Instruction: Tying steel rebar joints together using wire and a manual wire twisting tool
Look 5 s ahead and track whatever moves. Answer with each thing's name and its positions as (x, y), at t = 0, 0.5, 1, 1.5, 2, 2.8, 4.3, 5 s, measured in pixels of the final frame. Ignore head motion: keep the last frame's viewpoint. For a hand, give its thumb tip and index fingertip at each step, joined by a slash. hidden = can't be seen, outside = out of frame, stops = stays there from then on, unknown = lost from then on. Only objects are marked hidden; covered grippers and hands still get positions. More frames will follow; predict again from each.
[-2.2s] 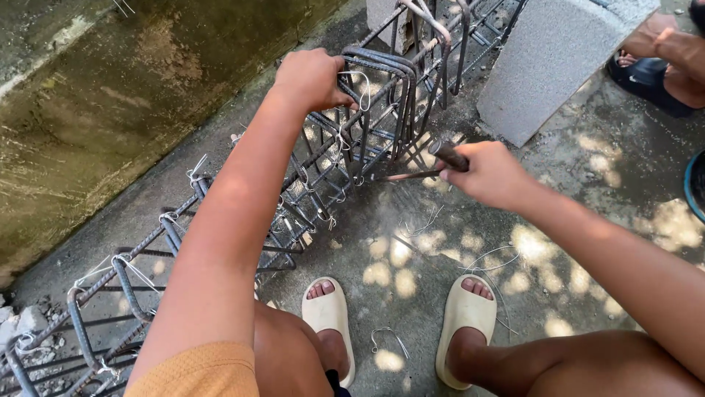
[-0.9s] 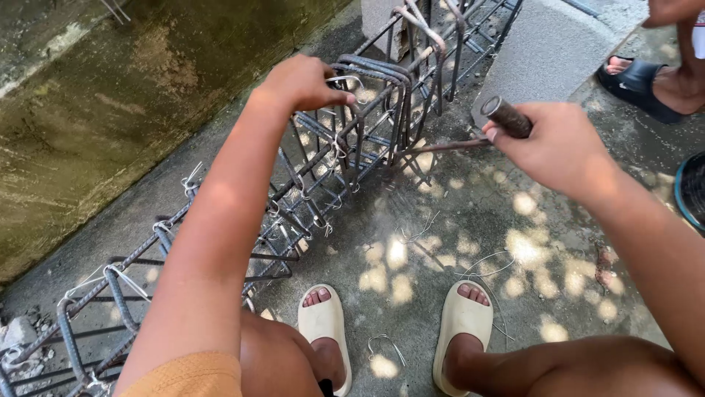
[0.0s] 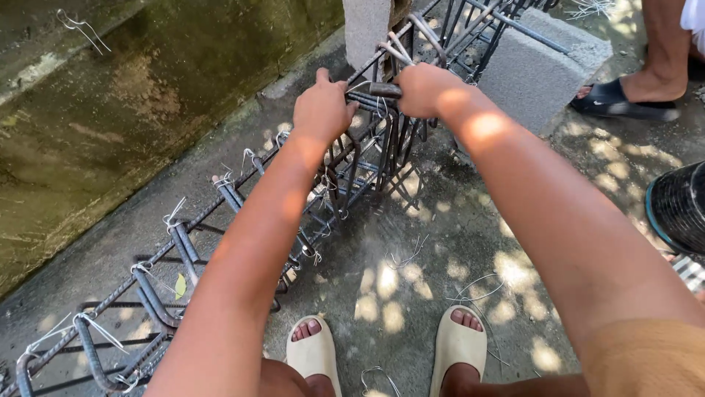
T-handled metal wire twisting tool: (388, 92) (371, 95) (370, 92) (371, 99) (486, 201) (516, 237) (369, 152) (368, 164)
looped silver tie wire: (371, 96) (364, 105) (355, 113) (359, 114) (356, 106) (348, 135) (310, 81) (342, 159)
rectangular rebar stirrup: (365, 103) (354, 102) (340, 121) (344, 127) (362, 122) (356, 125) (339, 121) (332, 123)
rectangular rebar stirrup: (372, 97) (366, 94) (353, 90) (351, 93) (367, 98) stops
left hand: (350, 107)/(341, 98) (333, 111)/(334, 110) (326, 121)/(329, 117) (346, 128)/(334, 112) (357, 119)/(335, 106) (322, 133)/(320, 128) (297, 105)/(293, 103) (324, 156)/(315, 149)
right hand: (417, 101)/(411, 103) (385, 102)/(388, 106) (375, 107)/(398, 106) (375, 104)/(403, 108) (486, 205)/(494, 200) (514, 239)/(520, 240) (369, 157)/(378, 143) (369, 171)/(373, 168)

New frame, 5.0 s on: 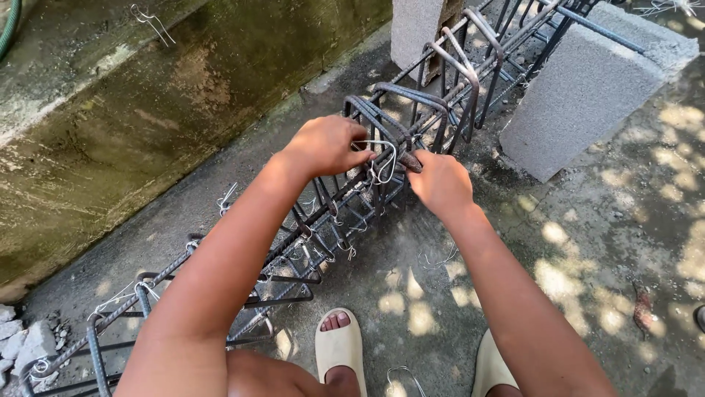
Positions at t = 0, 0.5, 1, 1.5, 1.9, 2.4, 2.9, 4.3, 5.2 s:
T-handled metal wire twisting tool: (410, 162) (424, 155) (421, 155) (418, 131) (424, 129) (416, 158) (420, 148) (404, 162) (444, 178)
looped silver tie wire: (384, 157) (398, 170) (365, 97) (372, 108) (385, 105) (377, 104) (387, 116) (390, 99) hidden
rectangular rebar stirrup: (377, 119) (382, 116) (393, 111) (385, 114) (387, 116) (380, 129) (383, 127) (391, 128) (423, 133)
left hand: (367, 153)/(358, 146) (376, 161)/(367, 157) (356, 105)/(356, 102) (347, 112)/(345, 110) (357, 109)/(356, 111) (363, 111)/(357, 101) (371, 118)/(366, 111) (365, 99)/(377, 83) (393, 115)/(381, 122)
right hand: (411, 169)/(415, 167) (417, 167)/(416, 160) (413, 158)/(420, 143) (413, 137)/(420, 127) (419, 139)/(430, 132) (408, 161)/(419, 157) (409, 155)/(416, 144) (403, 170)/(401, 147) (439, 191)/(435, 181)

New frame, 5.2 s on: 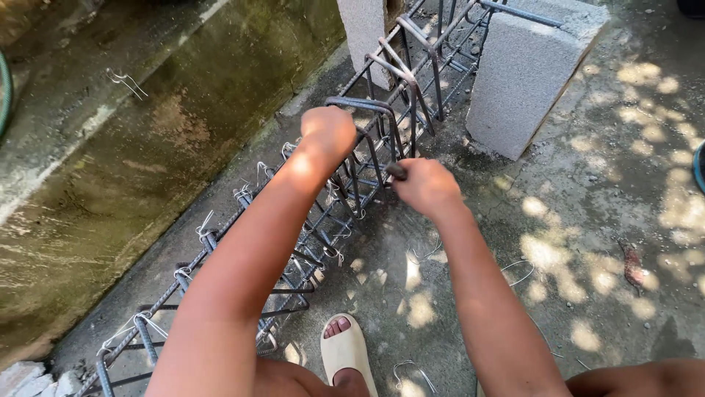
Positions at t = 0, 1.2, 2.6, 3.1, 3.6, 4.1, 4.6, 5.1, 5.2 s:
T-handled metal wire twisting tool: (397, 172) (380, 171) (360, 160) (357, 145) (368, 141) (403, 119) (462, 209) (467, 218) (467, 217)
rectangular rebar stirrup: (361, 137) (364, 120) (308, 124) stops
left hand: (344, 125)/(336, 134) (332, 141)/(323, 139) (348, 167)/(339, 163) (344, 171)/(333, 167) (333, 155)/(329, 163) (318, 149)/(317, 154) (318, 151)/(313, 159) stops
right hand: (393, 185)/(390, 176) (369, 183)/(385, 173) (352, 164)/(360, 160) (347, 153)/(364, 145) (360, 147)/(371, 155) (397, 133)/(419, 138) (483, 211)/(482, 207) (486, 221)/(486, 214) (487, 222)/(487, 215)

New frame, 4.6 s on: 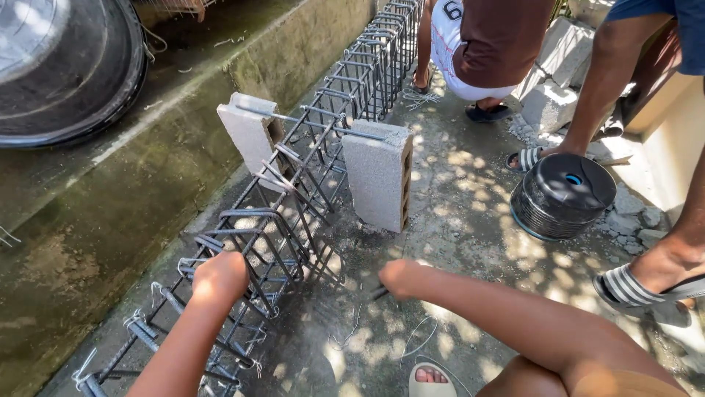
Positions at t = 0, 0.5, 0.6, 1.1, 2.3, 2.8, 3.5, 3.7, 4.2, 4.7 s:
T-handled metal wire twisting tool: (380, 293) (387, 300) (388, 299) (391, 296) (320, 245) (314, 226) (302, 282) (299, 285) (306, 288) (315, 310)
looped silver tie wire: hidden hidden hidden hidden hidden hidden (248, 269) (250, 269) (275, 261) (281, 252)
left hand: (236, 271)/(232, 279) (236, 273)/(234, 280) (235, 273)/(233, 280) (234, 266)/(229, 265) (236, 272)/(216, 255) (231, 265)/(210, 253) (244, 272)/(243, 275) (253, 270)/(262, 277) (276, 261)/(285, 256) (281, 253)/(291, 249)
right hand: (398, 290)/(396, 287) (404, 298)/(403, 292) (405, 300)/(403, 293) (411, 293)/(411, 288) (339, 252)/(335, 240) (330, 227)/(325, 215) (330, 282)/(320, 271) (338, 290)/(323, 283) (338, 297)/(326, 290) (334, 360)/(339, 339)

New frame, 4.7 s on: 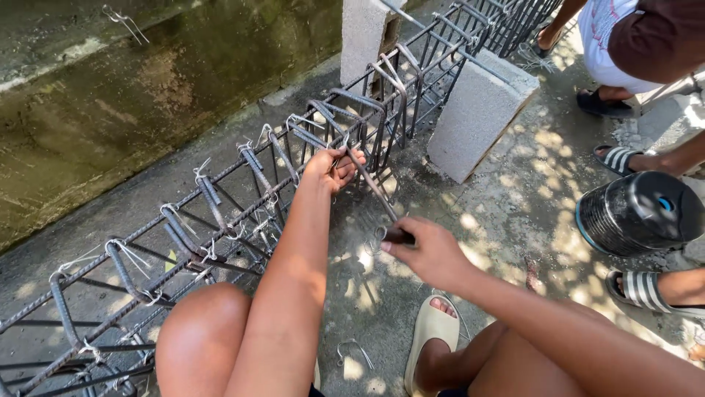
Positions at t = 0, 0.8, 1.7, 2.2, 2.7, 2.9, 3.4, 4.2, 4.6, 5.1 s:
T-handled metal wire twisting tool: (382, 202) (377, 194) (373, 192) (372, 191) (374, 192) (375, 192) (372, 193) (365, 203) (370, 192) (370, 200)
left hand: (342, 150)/(353, 150) (325, 140)/(339, 153) (326, 136)/(347, 147) (334, 137)/(347, 147) (339, 140)/(348, 147) (340, 142)/(348, 148) (342, 152)/(349, 145) (342, 144)/(348, 149) (341, 140)/(347, 139) (333, 141)/(339, 139)
right hand: (385, 249)/(392, 236) (385, 232)/(382, 224) (380, 228)/(378, 222) (379, 227)/(376, 221) (379, 227)/(375, 222) (381, 228)/(377, 222) (373, 227)/(370, 221) (361, 245)/(359, 234) (379, 237)/(374, 225) (375, 253)/(374, 241)

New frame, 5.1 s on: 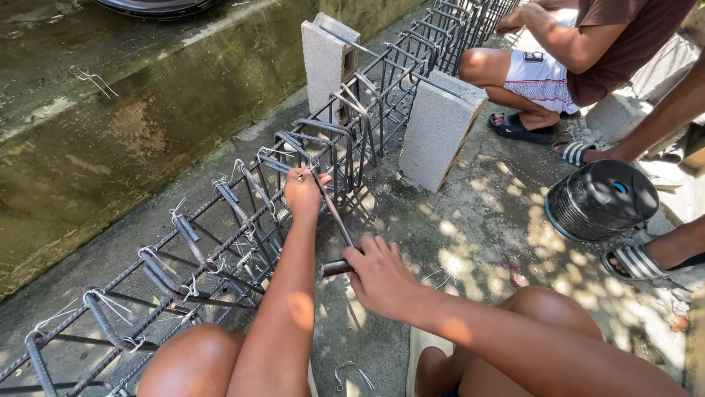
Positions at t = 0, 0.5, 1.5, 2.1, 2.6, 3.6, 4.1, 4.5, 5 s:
right hand: (353, 275)/(350, 263) (349, 282)/(347, 261) (348, 293)/(349, 276) (347, 291)/(350, 275) (347, 291)/(352, 277) (346, 294)/(356, 280) (335, 294)/(349, 283) (317, 281)/(329, 274) (339, 243)/(334, 252)

